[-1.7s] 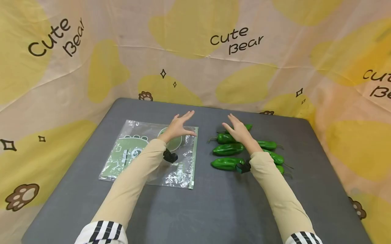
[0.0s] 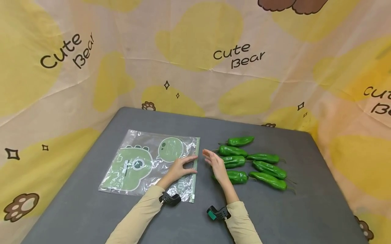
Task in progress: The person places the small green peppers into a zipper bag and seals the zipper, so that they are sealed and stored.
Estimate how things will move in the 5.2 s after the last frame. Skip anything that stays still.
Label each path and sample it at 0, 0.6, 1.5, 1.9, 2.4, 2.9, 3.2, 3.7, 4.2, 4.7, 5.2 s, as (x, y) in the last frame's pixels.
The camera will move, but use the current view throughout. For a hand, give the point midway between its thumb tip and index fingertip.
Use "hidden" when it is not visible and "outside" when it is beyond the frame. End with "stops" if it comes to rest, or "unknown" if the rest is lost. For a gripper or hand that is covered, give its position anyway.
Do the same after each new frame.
left hand: (195, 165) (196, 165) (194, 164) (193, 163) (192, 163) (191, 161) (190, 159) (185, 152) (181, 148) (174, 145) (160, 143)
right hand: (206, 152) (196, 159) (197, 159) (198, 159) (193, 163) (193, 164) (192, 164) (193, 164) (195, 159) (196, 159) (198, 160)

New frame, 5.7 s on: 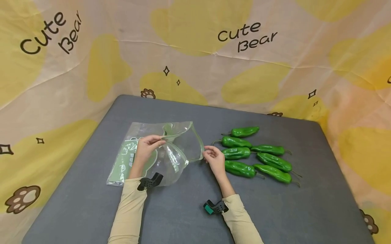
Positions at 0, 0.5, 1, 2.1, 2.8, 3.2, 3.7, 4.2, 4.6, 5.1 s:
clear zipper bag with green dinosaur print: (157, 153) (164, 152) (166, 151) (165, 149) (163, 150) (162, 150) stops
right hand: (201, 150) (208, 144) (209, 144) (239, 148) (248, 160) (250, 164) (250, 171) (250, 171) (250, 171) (250, 168)

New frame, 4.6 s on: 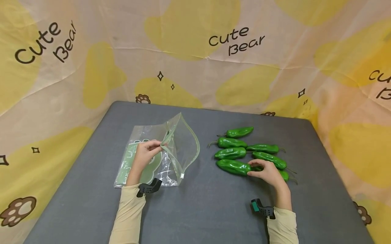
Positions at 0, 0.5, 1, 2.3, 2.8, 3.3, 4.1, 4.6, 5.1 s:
green pepper: (235, 167) (234, 166) (235, 164) (237, 162) (235, 160) (237, 159) (239, 158) stops
right hand: (246, 169) (245, 166) (246, 163) (248, 161) (245, 159) stops

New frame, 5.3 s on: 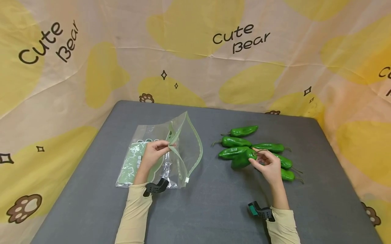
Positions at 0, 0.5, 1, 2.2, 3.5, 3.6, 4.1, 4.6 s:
green pepper: (243, 159) (241, 155) (237, 154) (227, 148) (221, 149) (219, 148) (214, 148) (212, 150)
right hand: (251, 158) (249, 155) (246, 154) (239, 146) (237, 147) (235, 147) (228, 145) (224, 146)

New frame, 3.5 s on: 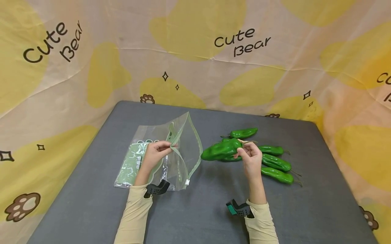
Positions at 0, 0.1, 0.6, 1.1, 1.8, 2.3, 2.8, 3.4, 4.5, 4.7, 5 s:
clear zipper bag with green dinosaur print: (161, 155) (161, 155) (163, 153) (166, 153) stops
green pepper: (222, 150) (220, 149) (215, 149) (213, 151) (210, 152) (207, 153) (201, 156) (197, 159) (193, 163) stops
left hand: (171, 148) (171, 148) (173, 146) (177, 146) stops
right hand: (237, 148) (236, 148) (228, 147) (224, 147) (219, 147) (215, 150) (209, 152) (203, 155) (199, 159) stops

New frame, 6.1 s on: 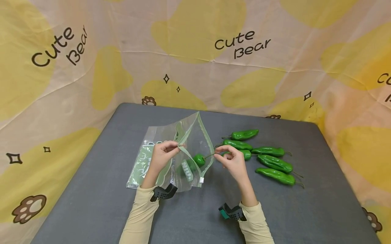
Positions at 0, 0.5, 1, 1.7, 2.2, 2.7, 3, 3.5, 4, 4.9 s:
green pepper: (194, 165) (194, 166) (191, 168) (186, 170) (182, 169) stops
right hand: (213, 153) (213, 155) (209, 158) (204, 159) (199, 161) (202, 160) (204, 159) (226, 153) (234, 151) (240, 151)

